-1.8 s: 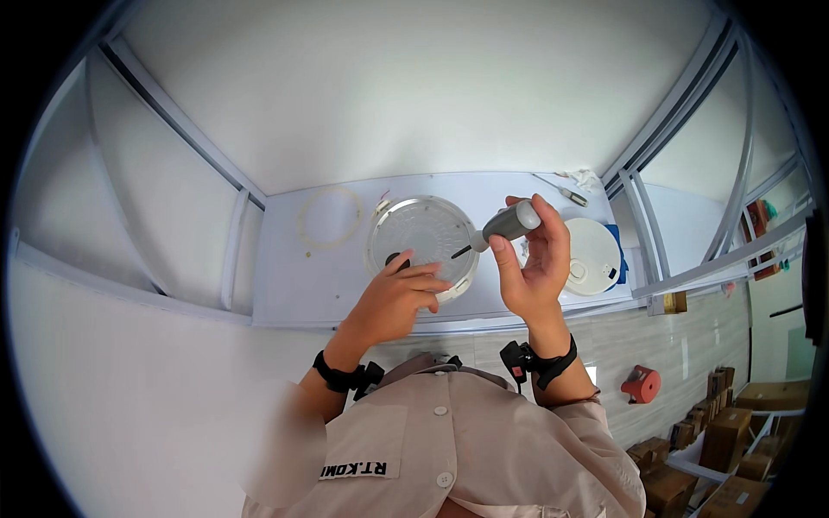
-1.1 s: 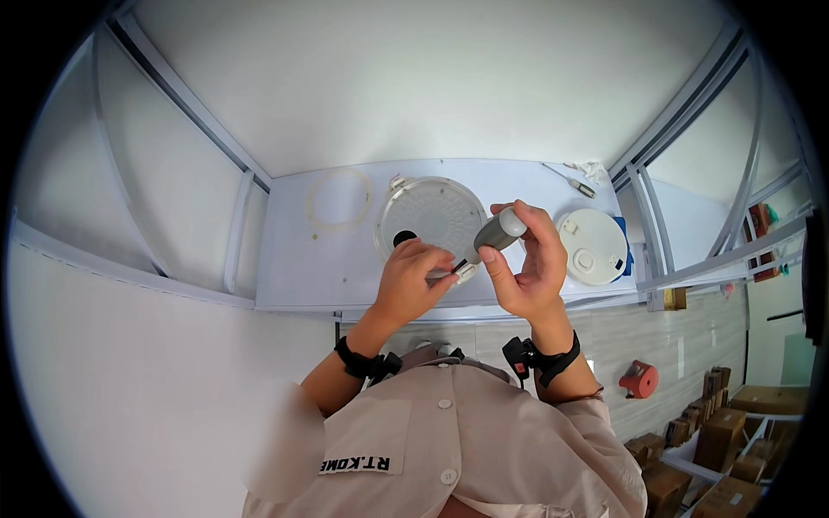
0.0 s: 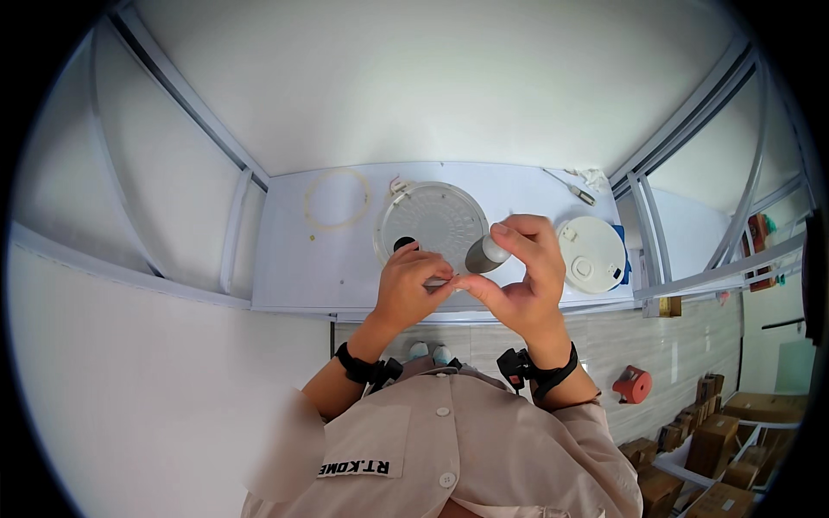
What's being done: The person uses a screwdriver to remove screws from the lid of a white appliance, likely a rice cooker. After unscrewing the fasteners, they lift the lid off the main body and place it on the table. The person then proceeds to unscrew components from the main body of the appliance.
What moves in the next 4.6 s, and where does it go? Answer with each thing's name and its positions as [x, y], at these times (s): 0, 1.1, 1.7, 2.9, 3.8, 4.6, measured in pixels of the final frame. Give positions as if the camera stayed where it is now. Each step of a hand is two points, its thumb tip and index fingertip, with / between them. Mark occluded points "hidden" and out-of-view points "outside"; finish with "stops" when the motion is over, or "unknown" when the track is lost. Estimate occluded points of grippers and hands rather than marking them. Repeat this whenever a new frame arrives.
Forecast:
right hand: [463, 266]/[491, 226] [479, 263]/[480, 230] [484, 267]/[478, 236] [475, 273]/[473, 235] [482, 265]/[482, 226] [488, 260]/[496, 217]

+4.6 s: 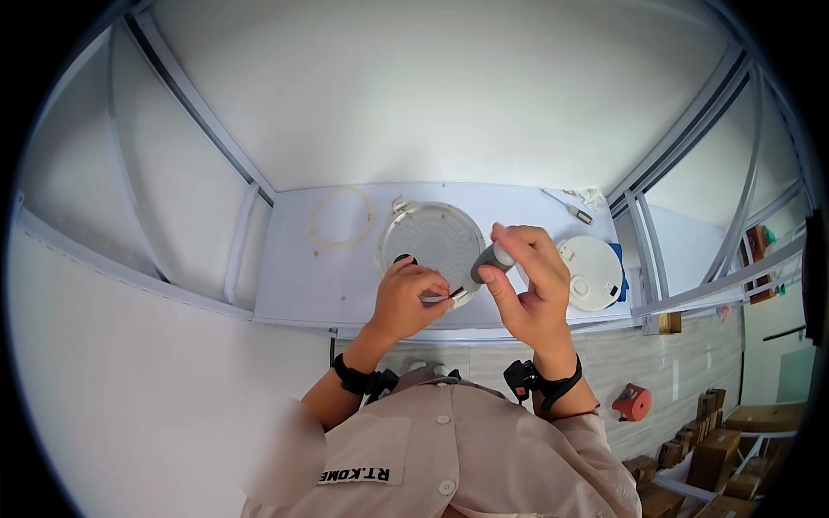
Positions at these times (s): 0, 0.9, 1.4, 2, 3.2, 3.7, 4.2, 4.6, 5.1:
gray-handled screwdriver with black shaft: [486, 267] [481, 268] [474, 263] [479, 256] [525, 259] [497, 260] [490, 260] [492, 256] [481, 257]
round metal inner lid: [433, 250] [433, 250] [433, 250] [433, 250] [433, 250] [434, 253] [433, 251] [434, 251] [416, 253]
left hand: [448, 303]/[443, 291] [449, 300]/[447, 291] [449, 298]/[446, 291] [450, 297]/[446, 294] [443, 287]/[446, 279] [385, 264]/[373, 248] [391, 264]/[375, 247] [391, 263]/[376, 245] [370, 271]/[353, 252]
right hand: [482, 275]/[489, 235] [470, 287]/[482, 229] [468, 281]/[481, 217] [470, 275]/[500, 207] [500, 259]/[512, 229] [479, 260]/[491, 244] [474, 261]/[486, 244] [476, 259]/[485, 241] [461, 260]/[471, 239]

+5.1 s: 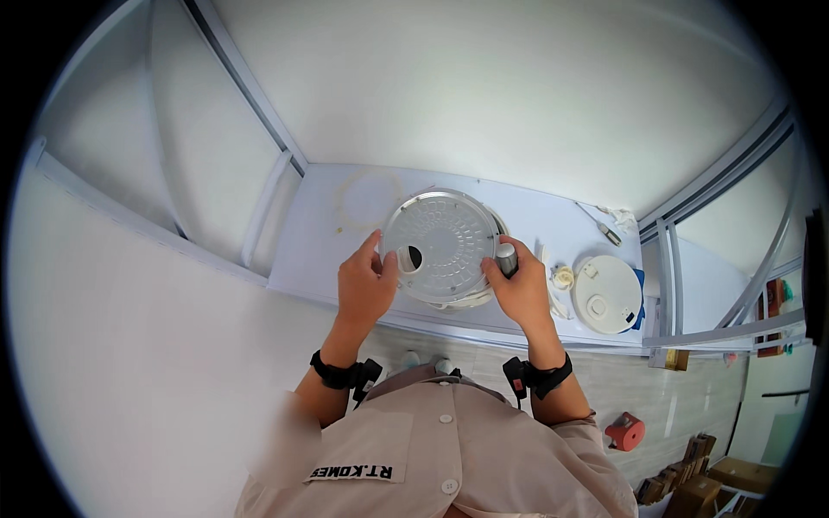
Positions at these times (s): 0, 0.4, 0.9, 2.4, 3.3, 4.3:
gray-handled screwdriver with black shaft: [505, 260] [451, 262] [370, 270] [377, 280] [385, 279] [476, 291]
round metal inner lid: [442, 246] [380, 250] [319, 254] [339, 265] [350, 265] [343, 265]
left hand: [391, 256]/[378, 234] [340, 264]/[326, 243] [291, 268]/[281, 252] [318, 278]/[308, 265] [327, 275]/[316, 260] [426, 294]/[424, 261]
right hand: [486, 260]/[499, 240] [429, 268]/[447, 237] [358, 279]/[375, 245] [363, 290]/[385, 258] [373, 287]/[395, 255] [459, 292]/[477, 260]

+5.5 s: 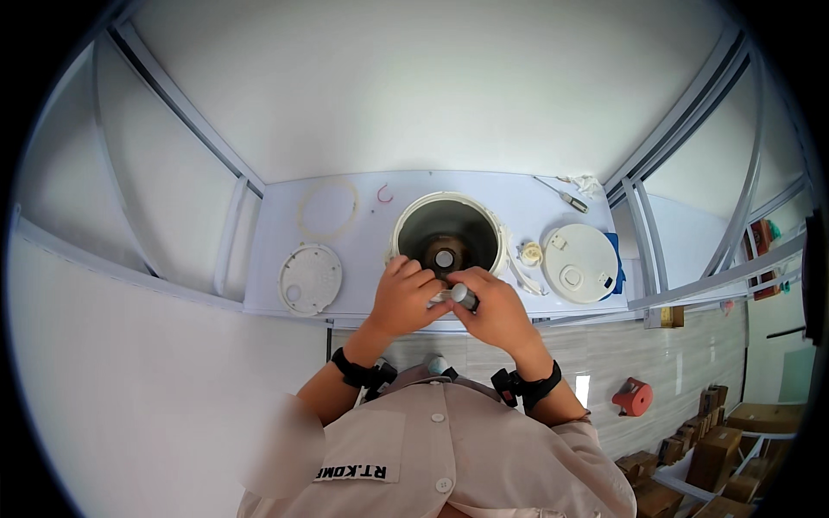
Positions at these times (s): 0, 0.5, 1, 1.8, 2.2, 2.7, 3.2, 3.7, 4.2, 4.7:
gray-handled screwdriver with black shaft: [464, 298] [485, 276] [496, 266] [521, 311] [499, 347] [464, 363] [469, 364] [472, 353] stops
white rice cooker body: [448, 243] [452, 240] [434, 234] [422, 234] [421, 242] stops
left hand: [445, 303]/[437, 289] [432, 305]/[436, 272] [452, 302]/[456, 265] [454, 303]/[454, 260] [428, 314]/[435, 296] [456, 324]/[467, 333] [471, 329]/[469, 338] [472, 322]/[469, 330] stops
right hand: [454, 303]/[453, 280] [466, 284]/[475, 264] [476, 266]/[485, 247] [534, 311]/[547, 286] [517, 356]/[544, 343] [457, 390]/[479, 381] [459, 394]/[479, 372] [471, 379]/[484, 358] [475, 375]/[484, 356] [499, 366]/[482, 356]

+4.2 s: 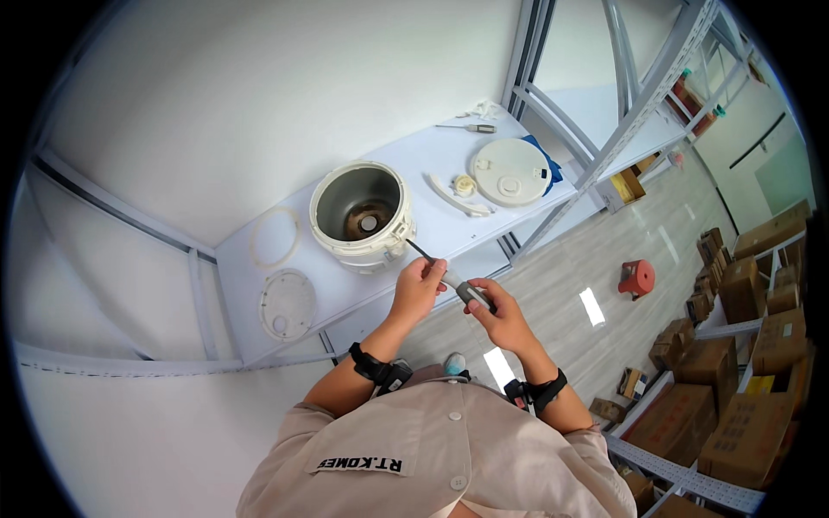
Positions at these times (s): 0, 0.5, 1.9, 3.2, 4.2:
right hand: [468, 302]/[467, 283] [485, 284]/[466, 285] [476, 290]/[462, 284] [469, 288]/[464, 274] [467, 296]/[463, 271]

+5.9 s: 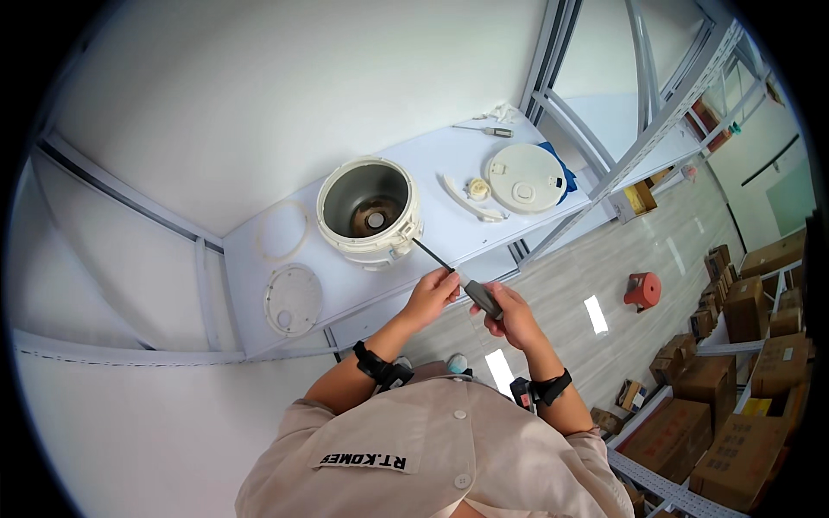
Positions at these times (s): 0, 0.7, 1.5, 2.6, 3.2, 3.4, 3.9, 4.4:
left hand: [455, 271]/[459, 286] [454, 271]/[460, 283] [449, 266]/[463, 264] [454, 275]/[457, 267] [410, 242]/[420, 240] stops

